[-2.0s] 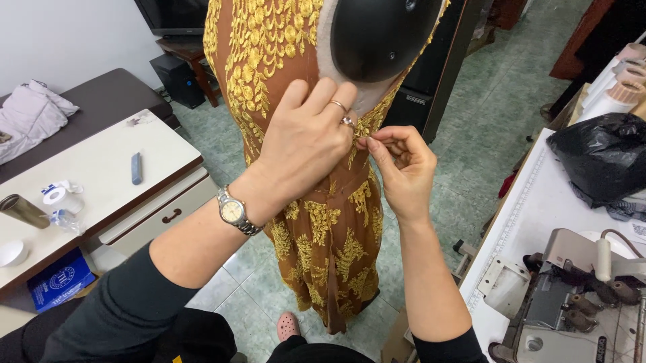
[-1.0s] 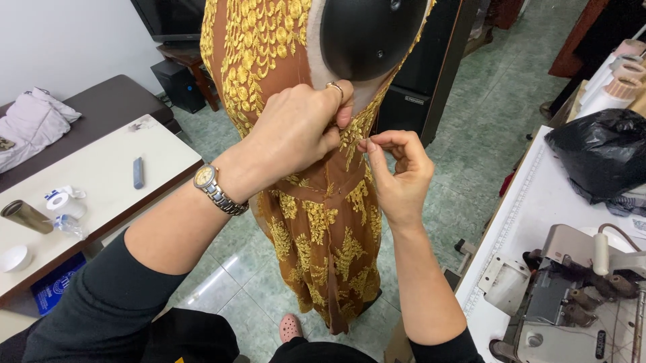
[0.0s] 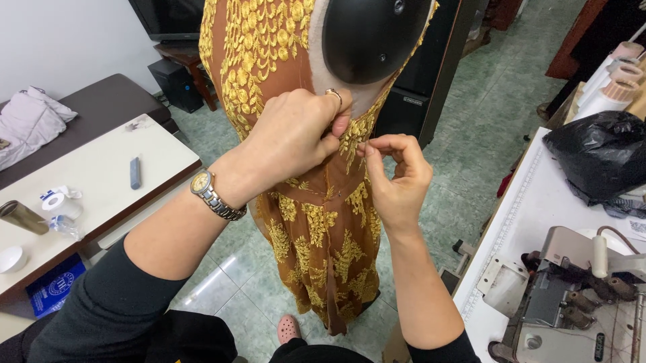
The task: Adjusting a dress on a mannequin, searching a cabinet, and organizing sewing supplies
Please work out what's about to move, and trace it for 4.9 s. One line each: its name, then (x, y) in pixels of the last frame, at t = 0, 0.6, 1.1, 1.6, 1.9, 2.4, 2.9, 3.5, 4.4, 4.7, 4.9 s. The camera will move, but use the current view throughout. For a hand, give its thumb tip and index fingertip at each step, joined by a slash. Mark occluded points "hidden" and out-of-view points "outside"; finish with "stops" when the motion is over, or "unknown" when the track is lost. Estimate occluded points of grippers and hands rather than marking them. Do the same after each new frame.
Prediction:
mannequin in a brown dress with gold embroidery: (318, 179) (316, 180) (317, 182) (317, 182) (317, 181) (315, 180) (312, 181) (312, 181) (311, 183) (306, 185) (304, 170)
left hand: (332, 138)/(332, 134) (332, 140)/(332, 137) (334, 141)/(333, 139) (330, 139)/(331, 144) (330, 137)/(331, 142) (328, 136)/(330, 141) (333, 136)/(332, 141) (329, 137)/(329, 143) (331, 136)/(332, 143) (326, 130)/(327, 140) (273, 111)/(299, 105)
right hand: (371, 146)/(373, 144) (358, 142)/(358, 136) (363, 141)/(359, 143) (366, 139)/(364, 139) (367, 135)/(364, 136) (357, 128)/(358, 126) (353, 136)/(354, 131) (361, 131)/(362, 131) (359, 138)/(358, 118) (349, 139)/(353, 139) (358, 130)/(361, 120)

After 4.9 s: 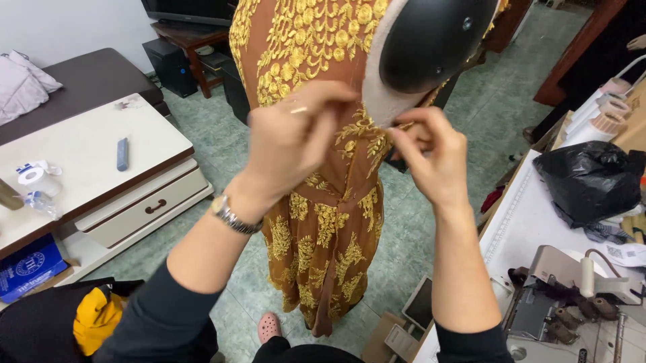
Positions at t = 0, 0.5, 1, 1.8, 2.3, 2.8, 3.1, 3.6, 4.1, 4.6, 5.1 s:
mannequin in a brown dress with gold embroidery: (333, 166) (324, 154) (326, 151) (327, 153) (326, 147) (321, 147) stops
left hand: (324, 104)/(353, 100) (262, 181)/(247, 163) (276, 188)/(270, 187) (280, 194)/(273, 190) (278, 193)/(272, 188) (276, 194)/(271, 188) (275, 195)/(272, 189) (277, 199)/(272, 194) (276, 198)/(271, 194) (277, 199)/(271, 195) (267, 198)/(266, 189)
right hand: (392, 132)/(397, 123) (395, 139)/(394, 132) (380, 121)/(380, 119) (386, 128)/(387, 126) (388, 122)/(389, 120) (393, 124)/(393, 124) (389, 125)/(392, 129) (377, 120)/(386, 113) (381, 115)/(383, 114) (382, 135)/(398, 121) (388, 127)/(407, 119)

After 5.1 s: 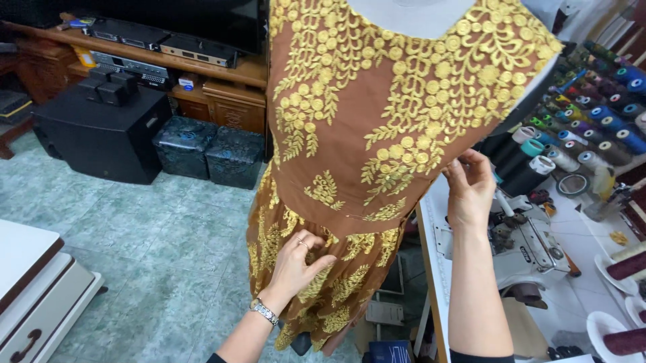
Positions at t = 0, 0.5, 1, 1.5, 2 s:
left hand: (332, 254)/(320, 245) (264, 173)/(258, 155) (261, 173)/(259, 157) (260, 189)/(261, 176) (260, 209)/(259, 201)
right hand: (450, 157)/(460, 148) (451, 163)/(453, 158) (459, 175)/(456, 168) (427, 216)/(426, 208) (392, 247)/(392, 244)

